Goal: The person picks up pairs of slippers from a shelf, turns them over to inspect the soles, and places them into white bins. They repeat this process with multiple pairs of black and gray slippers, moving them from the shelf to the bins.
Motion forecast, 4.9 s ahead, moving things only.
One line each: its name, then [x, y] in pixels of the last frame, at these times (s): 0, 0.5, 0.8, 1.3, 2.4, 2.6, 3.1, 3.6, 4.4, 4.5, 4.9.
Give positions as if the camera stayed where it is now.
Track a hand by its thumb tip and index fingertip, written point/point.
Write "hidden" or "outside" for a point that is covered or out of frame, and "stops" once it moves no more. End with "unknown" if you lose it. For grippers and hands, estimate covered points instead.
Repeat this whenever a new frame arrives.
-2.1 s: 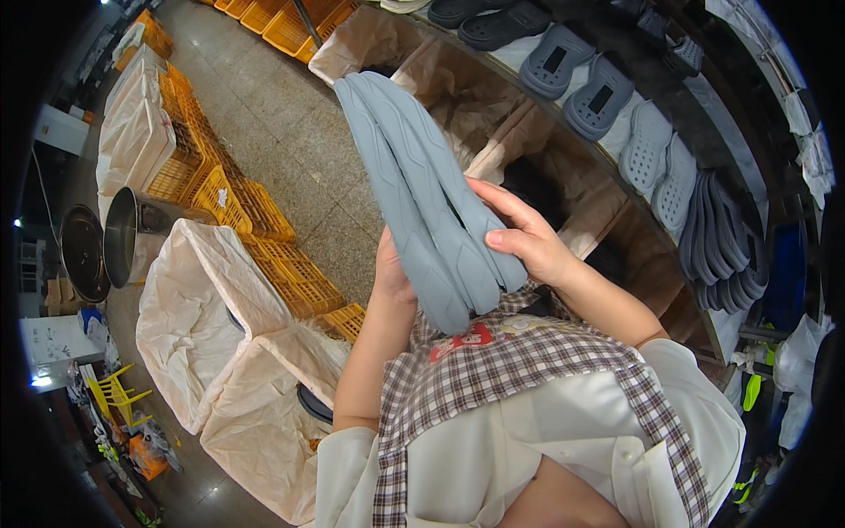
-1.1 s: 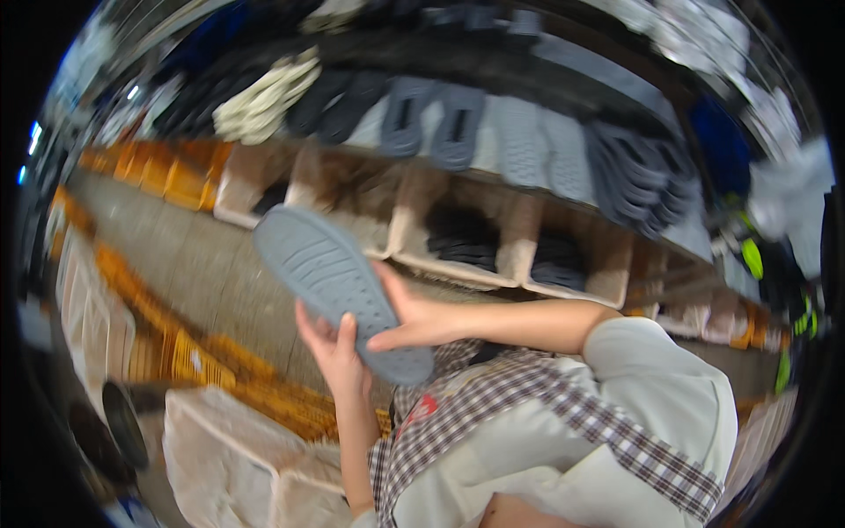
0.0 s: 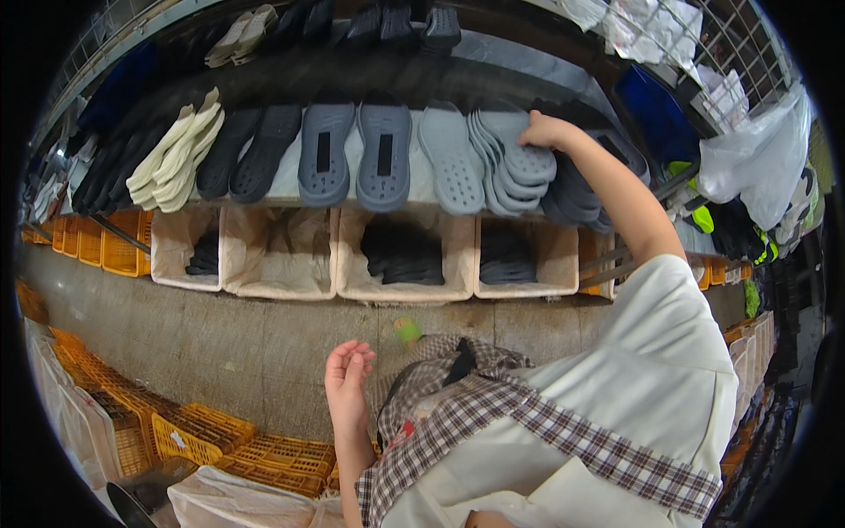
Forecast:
stack of light gray slipper soles: [515, 152] [461, 186] stops
stack of light gray slipper soles: [441, 29] [441, 29] [446, 35] [466, 25] [198, 381] [207, 383] [206, 380] [201, 358] [224, 359] [222, 364] [231, 356]
left hand: [357, 353]/[355, 342] [337, 307]/[336, 302] [332, 313]/[331, 309] [323, 283]/[319, 276] [197, 365]/[209, 336] [202, 363]/[213, 336] [201, 368]/[217, 341] [217, 371]/[201, 348] [213, 376]/[213, 346] [213, 380]/[208, 349] [228, 379]/[228, 347]
right hand: [519, 138]/[526, 128] [452, 47]/[456, 53] [452, 51]/[455, 58] [475, 16]/[466, 19] [225, 384]/[197, 342] [224, 383]/[199, 344] [228, 374]/[210, 338] [258, 414]/[214, 332] [255, 331]/[237, 329] [251, 338]/[244, 341] [263, 383]/[250, 334]

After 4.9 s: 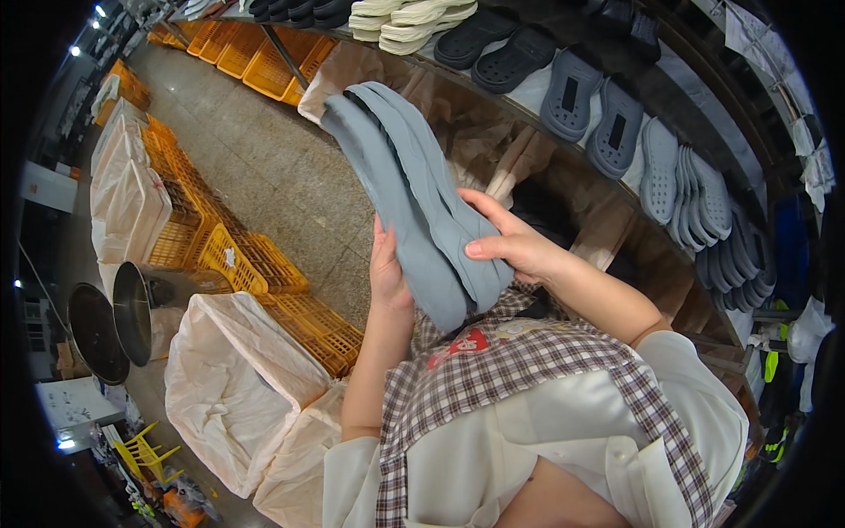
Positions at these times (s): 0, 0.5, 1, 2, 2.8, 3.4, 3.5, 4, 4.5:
stack of light gray slipper soles: [416, 205] [407, 212] [436, 197] [677, 168] [664, 147] stops
stack of dark blue-gray slipper soles: [644, 33] [644, 33] [644, 33] [644, 33] [644, 33] [655, 69] [656, 73] [593, 16] [285, 92]
left hand: [395, 224]/[404, 197] [401, 224]/[425, 205] [423, 216]/[408, 185] [416, 453]/[435, 451] [312, 287]/[346, 283] [372, 130]/[378, 124] [378, 133]/[383, 129] [387, 120]/[392, 103] [280, 100]/[309, 91]
right hand: [465, 246]/[452, 197] [459, 280]/[452, 202] [471, 266]/[476, 186] [679, 151]/[674, 156] [664, 94]/[667, 93] [648, 80]/[659, 78] [664, 81]/[667, 82] [640, 65]/[631, 56] [357, 157]/[340, 100]

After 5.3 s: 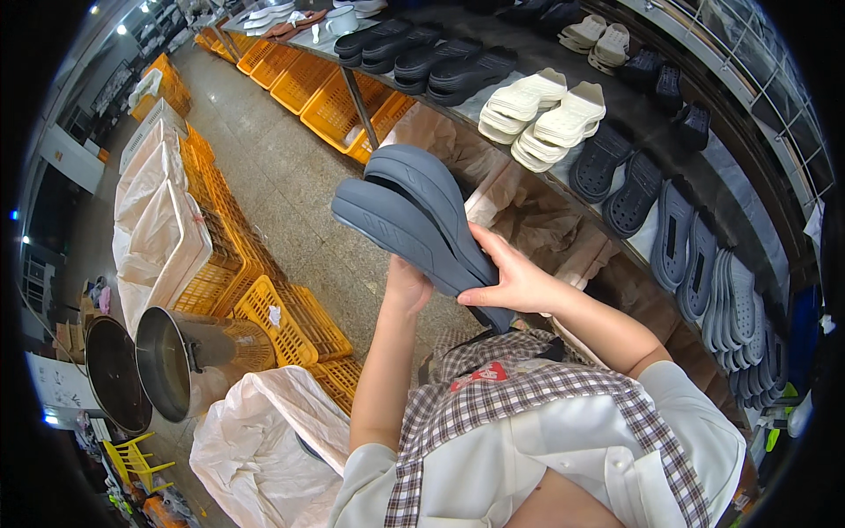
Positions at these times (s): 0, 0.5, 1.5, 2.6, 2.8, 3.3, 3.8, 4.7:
stack of dark blue-gray slipper soles: [422, 231] [443, 254] [432, 228] [715, 228] [733, 259] [716, 264] [707, 266] [707, 266]
stack of dark blue-gray slipper soles: [692, 125] [692, 125] [692, 125] [692, 125] [692, 125] [692, 125] [692, 125] [554, 160]
left hand: [411, 237]/[426, 218] [447, 250]/[458, 236] [444, 255]/[417, 228] [498, 260]/[500, 227] [497, 265]/[502, 246] [518, 259]/[520, 247] [498, 273]/[493, 264] [500, 217]/[481, 197]
right hand: [461, 304]/[464, 222] [481, 262]/[464, 234] [482, 303]/[486, 230] [716, 270]/[713, 231] [735, 271]/[736, 257] [722, 239]/[731, 222] [688, 136]/[689, 146] [620, 241]/[612, 180]

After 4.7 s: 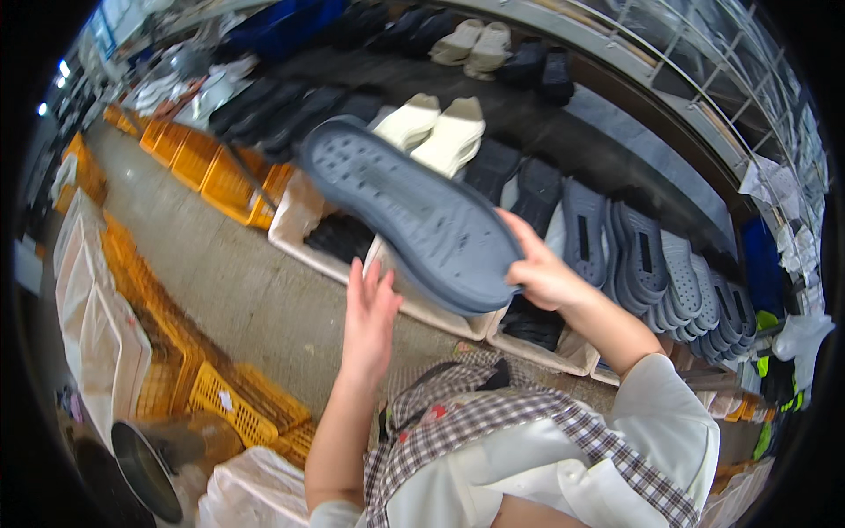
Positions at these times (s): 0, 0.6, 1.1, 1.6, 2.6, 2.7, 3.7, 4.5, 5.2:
stack of dark blue-gray slipper soles: [412, 218] [296, 329] [298, 320] [318, 310] [324, 329] [324, 328] [364, 287] [601, 234] [591, 235]
left hand: [375, 289]/[358, 265] [269, 324]/[291, 302] [289, 320]/[302, 298] [327, 334]/[302, 303] [321, 340]/[330, 319] [320, 342]/[328, 320] [363, 338]/[318, 302] [412, 343]/[412, 322] [429, 341]/[422, 333]
right hand: [512, 279]/[493, 211] [398, 425]/[342, 328] [366, 376]/[339, 294] [371, 386]/[348, 301] [387, 333]/[361, 326] [385, 336]/[362, 325] [397, 359]/[395, 276] [612, 236]/[613, 228] [556, 92]/[570, 103]

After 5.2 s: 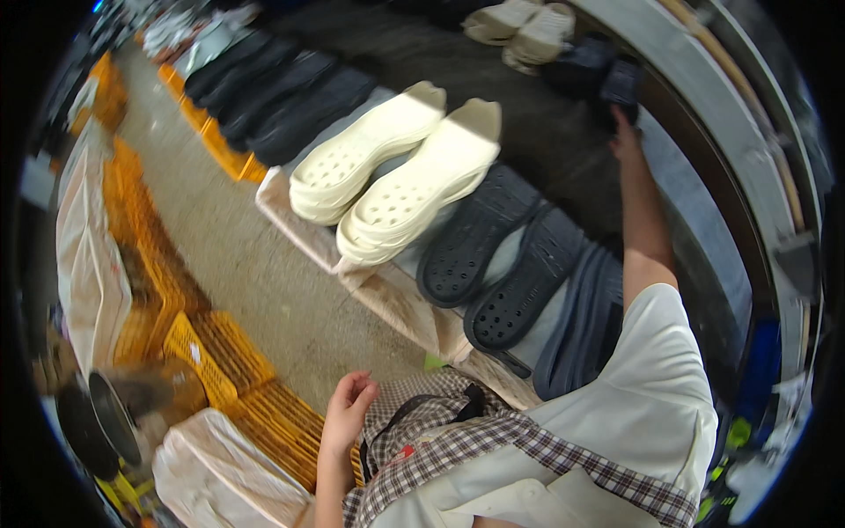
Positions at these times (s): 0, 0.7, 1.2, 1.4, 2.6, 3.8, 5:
stack of black slipper soles: [619, 90] [657, 143] [249, 345] [220, 363] [235, 352] [240, 391] [220, 413]
left hand: [371, 387]/[368, 372] [374, 371]/[372, 348] [230, 346]/[255, 312] [205, 369]/[231, 331] [244, 375]/[235, 348] [223, 394]/[244, 375] [206, 416]/[222, 396]
right hand: [612, 109]/[625, 124] [692, 201]/[668, 192] [347, 443]/[322, 384] [322, 474]/[271, 415] [275, 423]/[263, 353] [262, 434]/[247, 383] [232, 445]/[226, 400]

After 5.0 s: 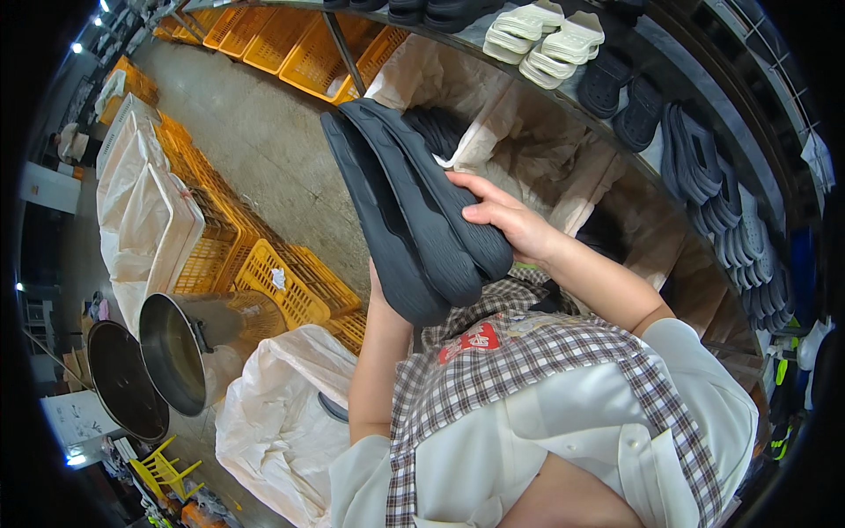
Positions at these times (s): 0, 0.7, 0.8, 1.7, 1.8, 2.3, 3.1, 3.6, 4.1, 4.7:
stack of black slipper soles: [416, 211] [520, 141] [606, 111] [647, 98] stops
stack of black slipper soles: [628, 4] [628, 4] [628, 4] [628, 4] [628, 4] [635, 12] outside [321, 76] [330, 108] [342, 119]
left hand: [394, 219]/[418, 195] [436, 186]/[405, 147] [423, 175]/[406, 144] [461, 136]/[460, 134] [463, 132]/[462, 130] [427, 155]/[425, 156] [425, 98]/[421, 85] [297, 87]/[325, 77] [306, 115]/[344, 101] [313, 121]/[352, 111]
right hand: [465, 210]/[441, 179] [575, 122]/[539, 115] [642, 98]/[611, 94] [675, 41]/[683, 47] [655, 17]/[660, 22] [630, 23]/[635, 33] [654, 15]/[641, 19] [377, 143]/[373, 77] [341, 86]/[344, 76] [359, 78]/[359, 93]

